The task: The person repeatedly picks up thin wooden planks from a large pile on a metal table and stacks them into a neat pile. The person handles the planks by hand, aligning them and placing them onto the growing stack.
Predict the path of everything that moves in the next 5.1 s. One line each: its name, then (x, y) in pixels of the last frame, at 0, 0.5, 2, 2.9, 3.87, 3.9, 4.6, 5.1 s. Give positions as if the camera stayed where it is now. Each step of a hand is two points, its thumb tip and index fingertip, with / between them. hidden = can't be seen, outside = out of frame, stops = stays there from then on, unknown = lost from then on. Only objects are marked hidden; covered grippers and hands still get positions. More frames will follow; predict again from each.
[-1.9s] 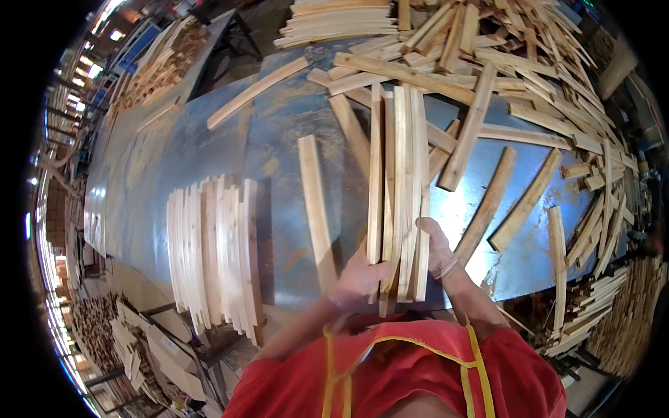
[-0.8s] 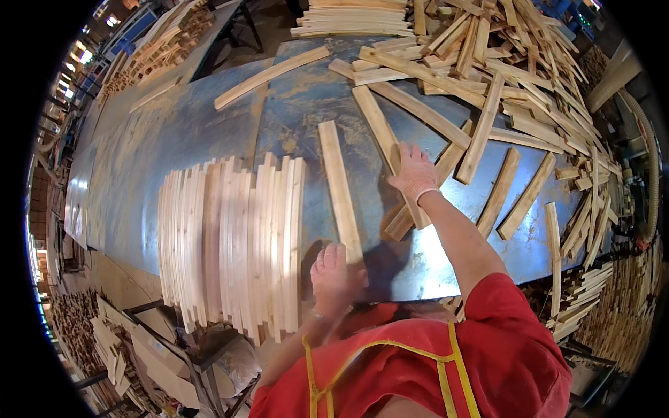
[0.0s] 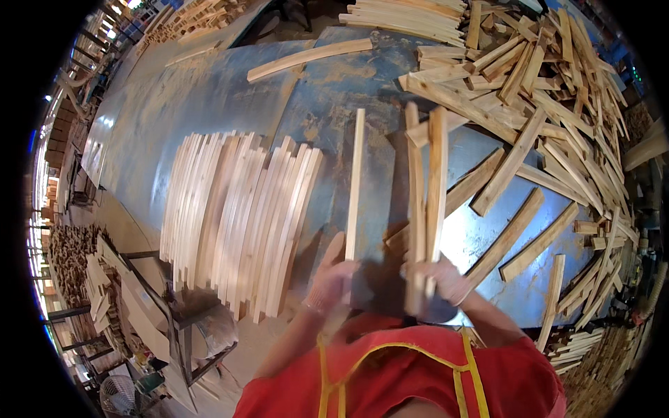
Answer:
pale wooden plank: (354, 199) (347, 225) (390, 176) (325, 243) hidden hidden hidden hidden
tan wooden plank: (416, 204) (349, 237) (417, 187) hidden hidden hidden hidden hidden
tan wooden plank: (436, 193) (356, 244) (468, 211) hidden hidden hidden hidden hidden
brown wooden plank: (458, 194) (458, 194) (458, 194) (458, 194) (366, 245) (359, 244) (323, 247) (318, 250)
rough-edged wooden plank: (505, 238) (505, 238) (505, 238) (492, 251) (415, 255) (413, 255) (490, 191) hidden
light wooden plank: hidden hidden hidden hidden hidden hidden (560, 208) (543, 182)
left hand: (356, 267)/(349, 237) (338, 306)/(330, 278) (388, 262)/(394, 247) (394, 268)/(387, 235) (345, 320)/(342, 304) (340, 320)/(333, 302) (324, 290)/(320, 265) (423, 304)/(428, 275)
right hand: (415, 266)/(410, 248) (344, 273)/(359, 257) (445, 242)/(447, 212) (505, 207)/(519, 200) (430, 238)/(424, 227) (427, 236)/(420, 228) (482, 218)/(482, 202) (535, 220)/(555, 198)

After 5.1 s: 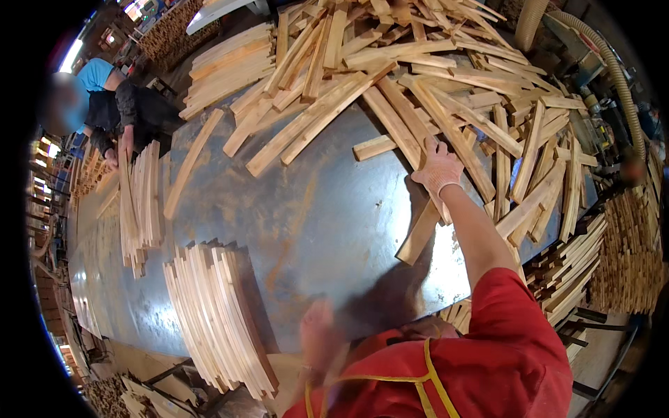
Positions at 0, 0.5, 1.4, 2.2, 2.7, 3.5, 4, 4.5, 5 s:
light wooden plank: (402, 136) (359, 250) (309, 270) (305, 272) (263, 307) (261, 331) hidden hidden hidden
pair of wooden planks: hidden (447, 147) (521, 179) (503, 203) (341, 293) (398, 207) (320, 264) (259, 324) (262, 329)
tan wooden plank: hidden hidden hidden hidden (495, 177) (495, 177) (490, 183) (405, 271) (442, 130)
light wooden plank: hidden hidden hidden hidden hidden (427, 122) (427, 122) (427, 122) (416, 113)
left hand: (342, 324)/(329, 298) (358, 328)/(361, 308) (316, 330)/(292, 306) (315, 327)/(310, 306) (293, 348)/(276, 330) (364, 305)/(355, 283) (338, 315)/(331, 303) (280, 351)/(260, 340) (337, 342)/(319, 324)
right hand: (420, 177)/(431, 138) (359, 321)/(346, 301) (517, 216)/(533, 208) (487, 229)/(484, 215) (359, 319)/(355, 308) (384, 281)/(398, 241) (485, 211)/(482, 202) (371, 323)/(368, 315) (458, 141)/(472, 128)

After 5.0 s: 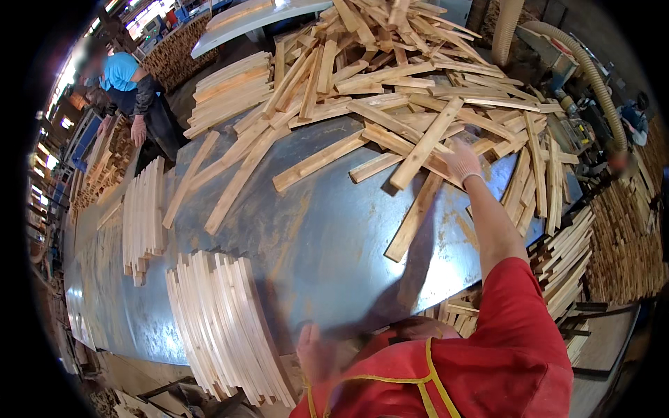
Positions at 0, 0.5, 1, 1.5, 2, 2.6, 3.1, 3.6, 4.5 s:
tan wooden plank: (426, 143) (405, 171) (351, 243) (336, 85) hidden hidden hidden hidden hidden
light wooden plank: (402, 130) (381, 143) (301, 263) (274, 310) (259, 314) (265, 320) hidden hidden hidden
pale wooden plank: hidden hidden (437, 125) (437, 125) (437, 125) (435, 140) (329, 284) (266, 314) hidden
pale wooden plank: (502, 263) (502, 263) (502, 263) (502, 263) (502, 263) (502, 263) (502, 263) (492, 289) (288, 290)
pair of brown wooden planks: hidden hidden hidden hidden hidden (415, 166) (350, 263) (350, 263) (322, 260)
left hand: (334, 343)/(316, 325) (353, 294)/(341, 274) (347, 324)/(345, 321) (307, 382)/(297, 385) (283, 359)/(258, 345) (350, 315)/(335, 289) (333, 318)/(326, 306) (291, 336)/(274, 321) (299, 327)/(307, 310)
right hand: (441, 152)/(453, 140) (420, 206)/(425, 189) (351, 331)/(356, 300) (375, 143)/(386, 120) (457, 159)/(470, 150) (444, 195)/(451, 175) (335, 343)/(339, 312) (487, 293)/(487, 271) (353, 228)/(355, 199)

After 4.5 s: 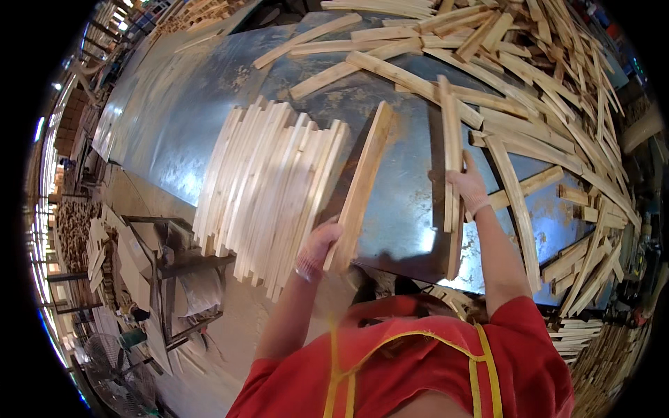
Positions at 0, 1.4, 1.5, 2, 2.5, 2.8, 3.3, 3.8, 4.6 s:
knotty wooden plank: (523, 188) (523, 188) (523, 188) (511, 184) (353, 214) (268, 223) hidden hidden hidden
light wooden plank: (395, 75) (369, 125) (377, 129) (343, 193) (301, 231) (286, 213) hidden hidden hidden
wide bundle of pale planks: hidden hidden hidden hidden hidden (288, 201) (320, 206) (308, 154) (304, 193)
left hand: (347, 228)/(359, 217) (301, 242)/(298, 228) (286, 241)/(282, 227) (351, 243)/(336, 217) (302, 242)/(301, 232) (228, 255)/(211, 254) (257, 232)/(259, 231) (266, 168)/(250, 157) (249, 219)/(255, 200)
right hand: (448, 173)/(462, 150) (422, 146)/(416, 119) (421, 156)/(418, 135) (488, 194)/(502, 188) (370, 211)/(374, 212) (291, 210)/(308, 212) (324, 173)/(346, 162) (302, 144)/(321, 126) (325, 235)/(331, 208)

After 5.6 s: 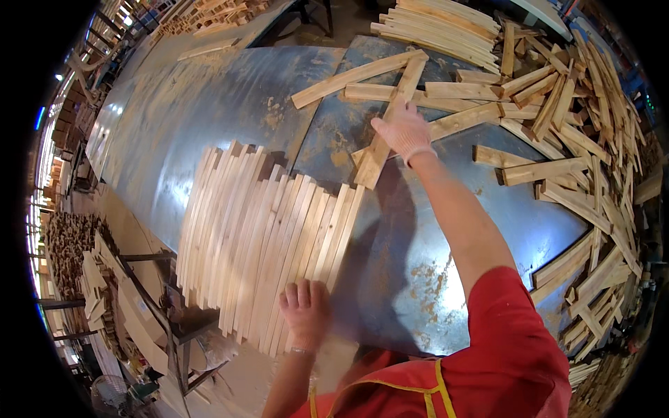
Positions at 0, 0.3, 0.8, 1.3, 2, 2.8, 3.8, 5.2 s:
flat wooden plank: (391, 120) (411, 132) (418, 267) hidden hidden hidden hidden hidden
knotty wooden plank: (439, 127) (441, 139) (478, 250) (479, 262) (420, 249) (328, 308) hidden hidden
tan wooden plank: hidden hidden hidden (551, 247) (502, 209) (429, 281) hidden hidden
left hand: (324, 298)/(317, 288) (323, 302)/(318, 291) (335, 313)/(318, 292) (339, 366)/(330, 349) (384, 310)/(379, 289) (347, 332)/(330, 311) (338, 314)/(339, 303) (169, 277)/(178, 282)
right hand: (378, 121)/(399, 100) (401, 144)/(414, 115) (414, 288)/(423, 264) (462, 278)/(487, 259) (512, 217)/(511, 187) (434, 254)/(430, 257) (541, 194)/(548, 190) (382, 320)/(383, 307)

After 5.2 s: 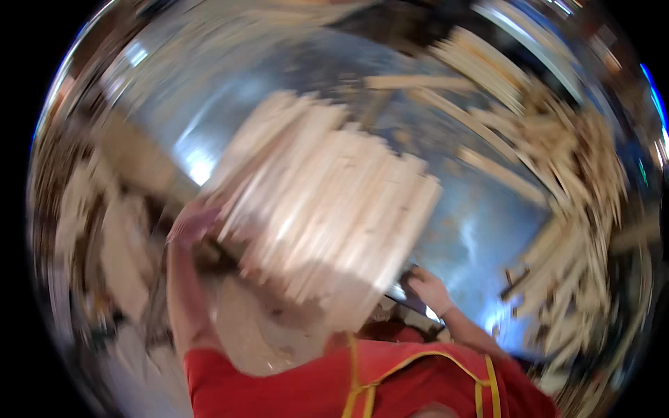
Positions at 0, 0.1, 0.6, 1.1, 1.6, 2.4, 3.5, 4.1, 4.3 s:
thin wooden plank: (251, 167) (223, 151) (311, 180) hidden hidden hidden hidden hidden hidden
pair of pale wooden planks: hidden (547, 238) (553, 255) (546, 253) (455, 259) (422, 246) hidden hidden hidden
small bunch of wooden planks: hidden hidden (570, 237) (570, 237) (570, 237) (572, 225) (487, 269) (351, 225) (295, 197)
left hand: (196, 198)/(200, 209) (187, 206)/(188, 212) (320, 276)/(309, 248) (481, 305)/(480, 273) (407, 335)/(400, 307) (481, 278)/(487, 252) (445, 327)/(446, 303) (325, 281)/(321, 262) (260, 266)/(244, 253)
right hand: (408, 281)/(406, 272) (409, 274)/(408, 264) (534, 257)/(549, 259) (520, 260)/(524, 252) (429, 281)/(430, 268) (553, 243)/(567, 238) (473, 280)/(480, 261) (421, 286)/(420, 266) (481, 277)/(480, 262)

